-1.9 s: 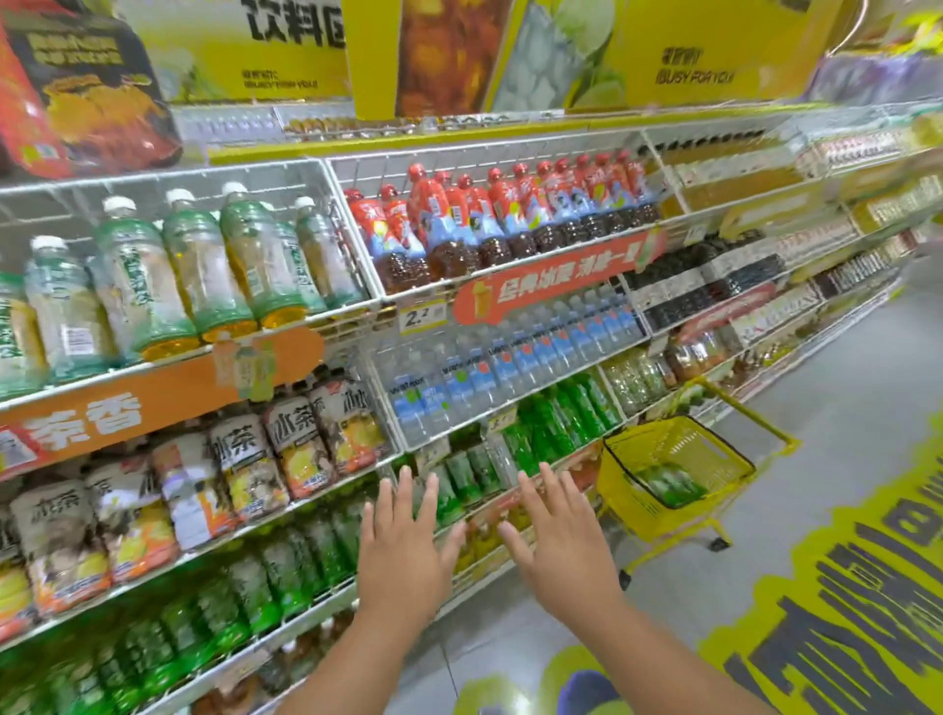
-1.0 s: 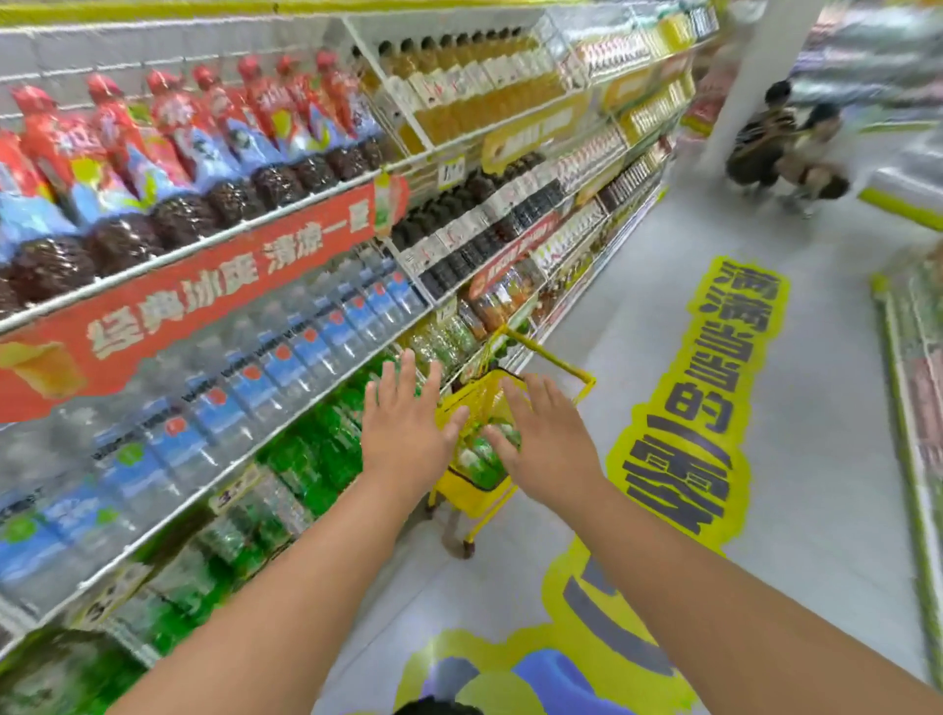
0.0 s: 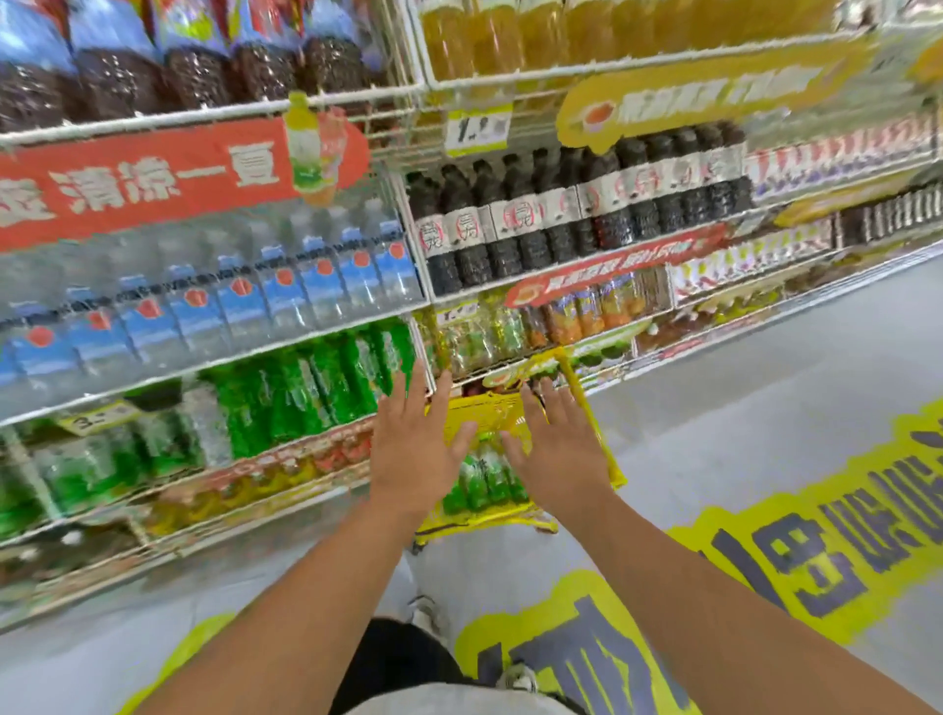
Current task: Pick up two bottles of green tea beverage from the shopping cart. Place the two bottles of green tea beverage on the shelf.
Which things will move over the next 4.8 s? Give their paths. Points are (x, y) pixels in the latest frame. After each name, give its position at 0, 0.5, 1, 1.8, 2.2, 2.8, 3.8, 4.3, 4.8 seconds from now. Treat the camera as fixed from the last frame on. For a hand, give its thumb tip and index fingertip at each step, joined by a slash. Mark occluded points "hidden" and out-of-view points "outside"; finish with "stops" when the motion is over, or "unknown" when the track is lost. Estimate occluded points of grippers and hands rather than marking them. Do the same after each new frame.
green tea bottle with green cap: (454, 491) (454, 491) (454, 491) (454, 491) (448, 477) (441, 481) (459, 394) (449, 304) (352, 238)
green tea bottle with green cap: (474, 481) (474, 481) (474, 481) (474, 481) (469, 471) (464, 475) (514, 389) (524, 298) (439, 234)
left hand: (470, 418)/(443, 369) (477, 394)/(450, 356) (474, 428)/(439, 406) (459, 463)/(433, 442) (457, 469)/(429, 457) (458, 480)/(440, 479) (486, 395)/(460, 387) (484, 300)/(425, 287) (380, 246)/(320, 223)
right hand: (504, 429)/(531, 383) (512, 395)/(530, 355) (508, 427)/(507, 394) (474, 465)/(477, 438) (464, 472)/(477, 459) (459, 481)/(476, 468) (508, 395)/(513, 386) (514, 304)/(520, 283) (426, 234)/(456, 205)

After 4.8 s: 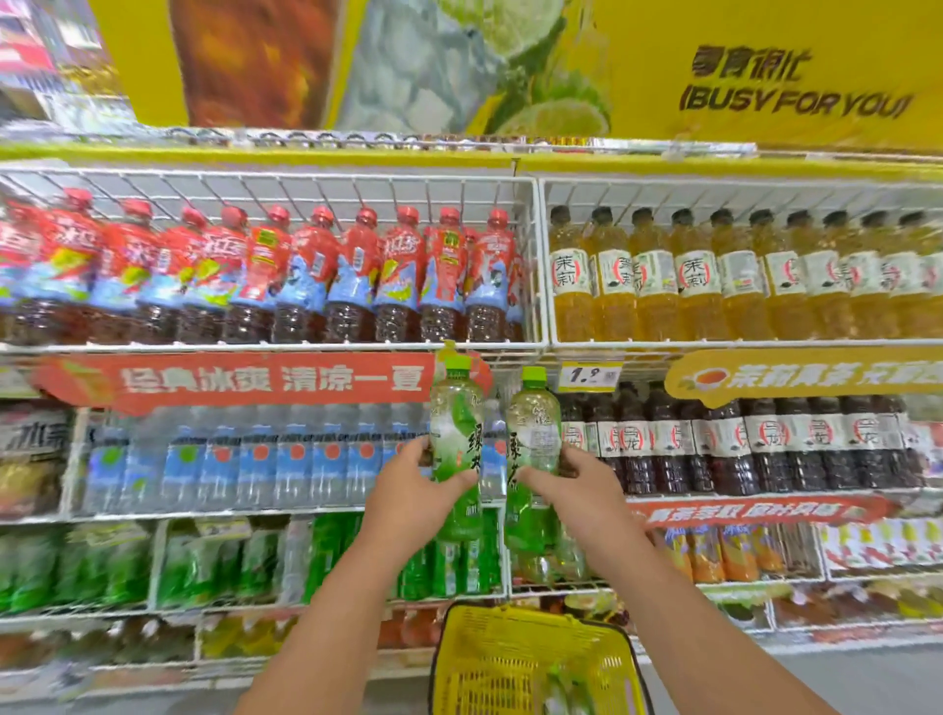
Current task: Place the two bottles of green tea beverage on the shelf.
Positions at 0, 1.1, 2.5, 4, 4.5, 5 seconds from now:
green tea bottle with green cap: (457, 447) outside outside outside outside (17, 564)
green tea bottle with green cap: (532, 460) (32, 601) outside outside (21, 574) (50, 565)
left hand: (476, 465)/(435, 431) outside outside outside (8, 579)/(1, 570) (45, 575)/(35, 559)
right hand: (518, 463)/(554, 435) (23, 616)/(80, 557) outside outside (22, 571)/(81, 557) (58, 564)/(83, 555)

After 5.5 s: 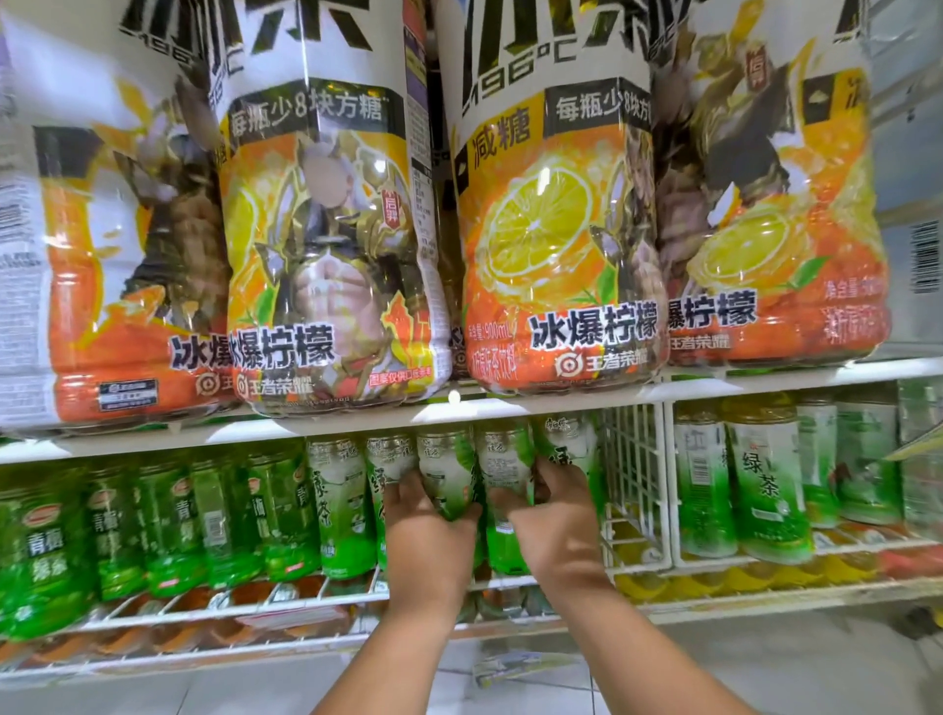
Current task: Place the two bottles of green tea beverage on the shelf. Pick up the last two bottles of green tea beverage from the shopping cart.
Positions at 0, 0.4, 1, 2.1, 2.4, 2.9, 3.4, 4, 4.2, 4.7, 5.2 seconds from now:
green tea bottle with green cap: (449, 484) (453, 484) (449, 506) (449, 506) (449, 506) hidden hidden hidden hidden hidden hidden
left hand: (477, 505)/(412, 463) (452, 517)/(427, 473) (440, 540)/(400, 467) unknown
right hand: (493, 487)/(517, 472) (516, 485)/(522, 470) (515, 505)/(536, 452) unknown

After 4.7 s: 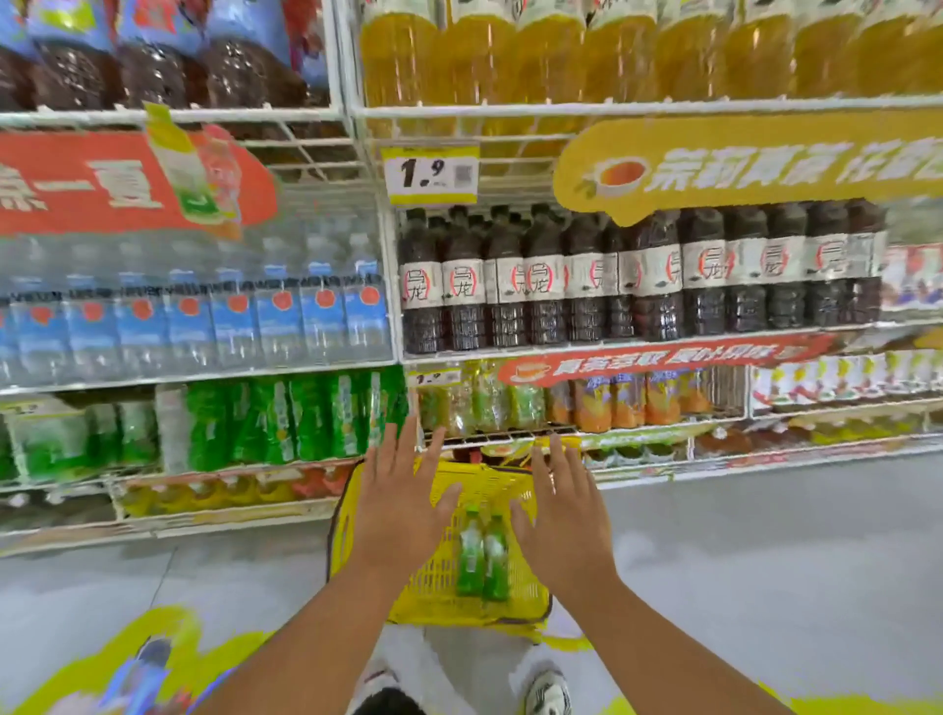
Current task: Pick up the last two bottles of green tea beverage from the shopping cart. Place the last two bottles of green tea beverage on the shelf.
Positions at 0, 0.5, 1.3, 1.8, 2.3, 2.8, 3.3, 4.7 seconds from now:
green tea bottle with green cap: (470, 554) (470, 554) (470, 554) (469, 549) (456, 553) (459, 522) (448, 469) outside
green tea bottle with green cap: (497, 557) (497, 557) (497, 557) (492, 550) (487, 561) (494, 533) (506, 491) (211, 438)
left hand: (458, 479)/(437, 424) (474, 535)/(460, 495) (473, 549)/(460, 515) (482, 561)/(457, 535) (470, 559)/(454, 554) (476, 528)/(452, 519) (469, 484)/(450, 471) (42, 514)/outside
right hand: (512, 492)/(540, 441) (500, 533)/(513, 494) (479, 543)/(492, 511) (481, 546)/(503, 545) (474, 561)/(489, 552) (481, 533)/(497, 525) (487, 489)/(508, 478) (126, 479)/(210, 403)

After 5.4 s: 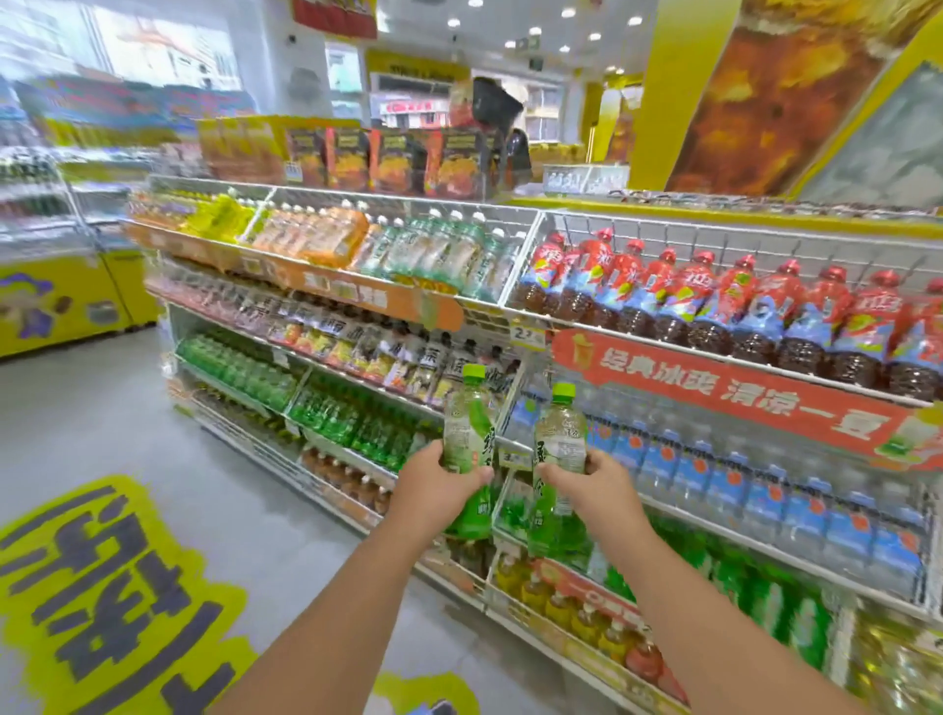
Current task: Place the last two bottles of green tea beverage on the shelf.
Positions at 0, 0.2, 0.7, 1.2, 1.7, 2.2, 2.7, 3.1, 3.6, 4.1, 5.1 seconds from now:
green tea bottle with green cap: (470, 450) (419, 429) (360, 380) (361, 402) (371, 428) (407, 446) (424, 458) stops
green tea bottle with green cap: (558, 469) (502, 442) (418, 396) (392, 414) (399, 451) (444, 470) (464, 479) (469, 481) (477, 480) (483, 479) (486, 484)
left hand: (493, 465)/(470, 452) (439, 441)/(422, 433) (373, 388)/(364, 386) (368, 411)/(363, 408) (376, 438)/(372, 432) (410, 455)/(407, 449) (429, 461)/(424, 457) (438, 464)/(427, 462) (434, 470)/(423, 463) (425, 465)/(422, 449) (421, 470)/(417, 453)
right hand: (534, 458)/(565, 447) (480, 432)/(516, 423) (404, 391)/(423, 384) (386, 420)/(397, 414) (397, 456)/(407, 453) (436, 468)/(459, 477) (458, 472)/(481, 483) (465, 476)/(481, 483) (474, 472)/(494, 479) (478, 475)/(496, 482) (496, 485)/(504, 486)

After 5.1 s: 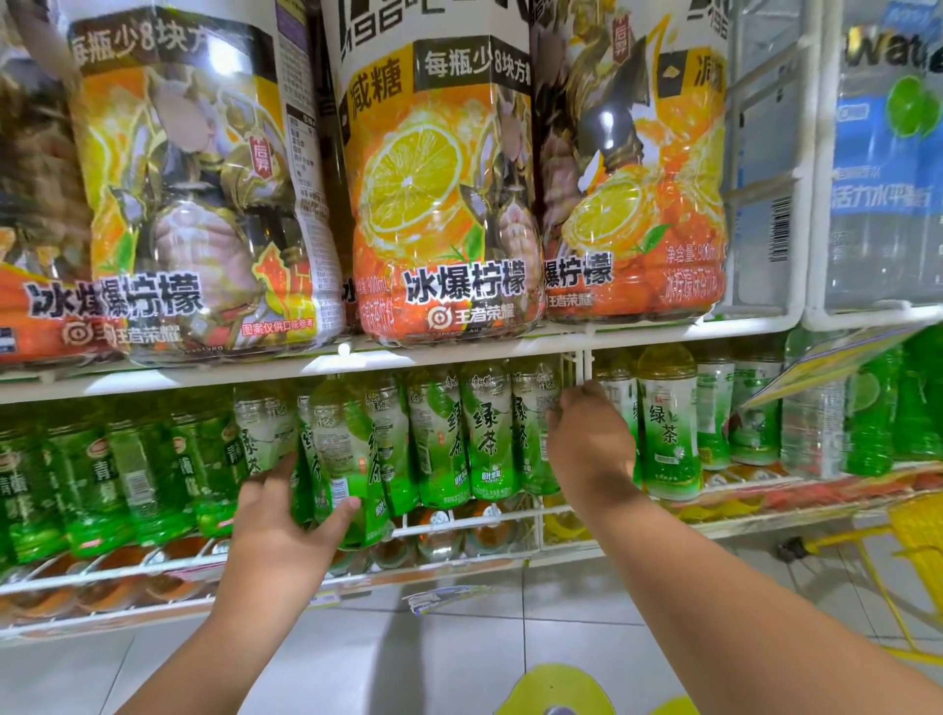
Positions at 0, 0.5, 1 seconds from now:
left hand: (354, 501)/(297, 458) (348, 515)/(301, 452) (328, 534)/(292, 467)
right hand: (558, 412)/(565, 401) (528, 477)/(534, 415) (530, 478)/(533, 414)

